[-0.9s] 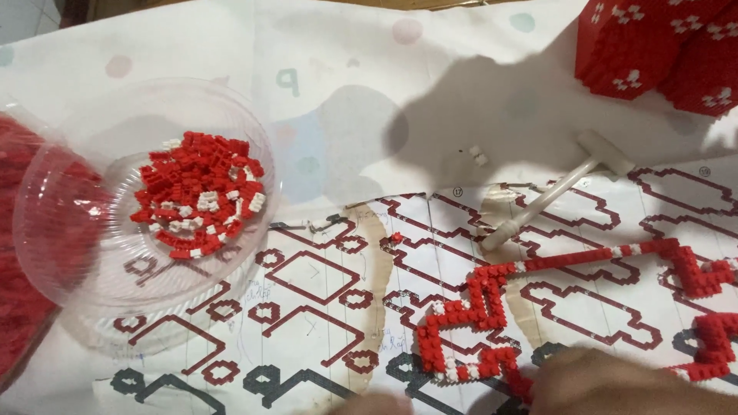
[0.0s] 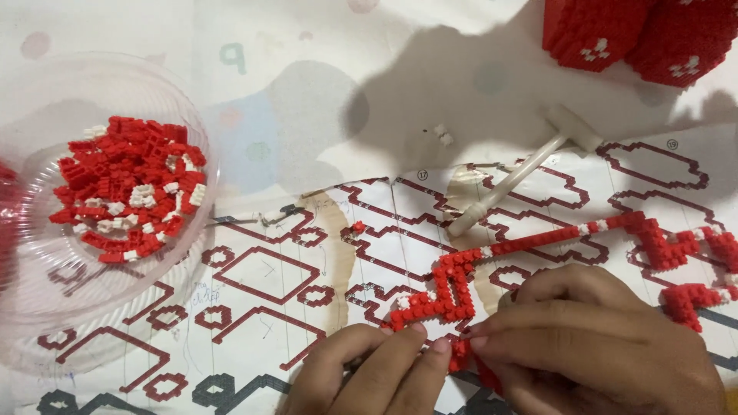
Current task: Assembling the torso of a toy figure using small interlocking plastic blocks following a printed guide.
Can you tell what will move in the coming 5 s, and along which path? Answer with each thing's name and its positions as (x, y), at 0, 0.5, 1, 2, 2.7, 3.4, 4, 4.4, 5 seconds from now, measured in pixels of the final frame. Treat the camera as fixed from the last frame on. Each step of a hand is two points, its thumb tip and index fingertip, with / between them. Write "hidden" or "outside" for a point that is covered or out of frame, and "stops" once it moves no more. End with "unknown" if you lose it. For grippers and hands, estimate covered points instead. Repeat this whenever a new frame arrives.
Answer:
red and white block torso frame: (547, 239) (547, 236) (547, 236) (547, 235) (547, 236) (543, 219) stops
left hand: (434, 350)/(442, 347) (443, 350)/(443, 345) (444, 353)/(449, 342) (464, 351)/(466, 338) (451, 335)/(432, 337) (455, 349)/(462, 339) (458, 330)/(455, 360) (454, 331)/(457, 355) (459, 340)/(469, 333)
right hand: (475, 350)/(474, 343) (477, 355)/(478, 342) (478, 360)/(476, 351) (499, 395)/(469, 348) (497, 391)/(473, 350) (495, 380)/(473, 339) (487, 379)/(480, 352) (493, 389)/(481, 349) (536, 383)/(516, 345)

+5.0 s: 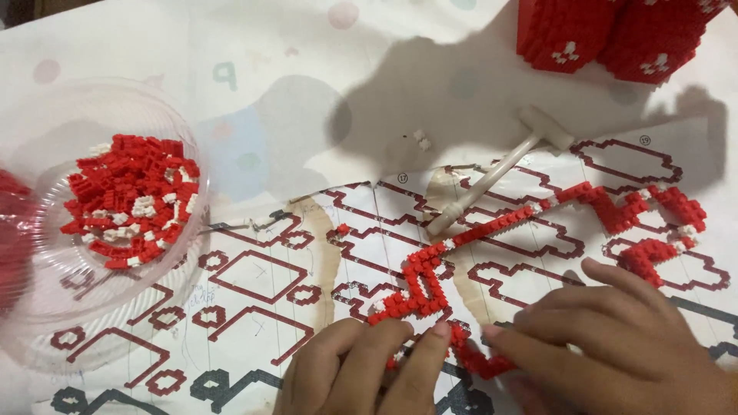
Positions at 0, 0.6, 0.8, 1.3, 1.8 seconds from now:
left hand: (434, 334)/(443, 327) (437, 323)/(433, 336) (440, 322)/(435, 339) (124, 336)/(105, 293) (45, 214)/(76, 193)
right hand: (514, 374)/(494, 338) (489, 346)/(457, 347) (491, 353)/(461, 353) (451, 335)/(458, 329) (466, 345)/(462, 333)

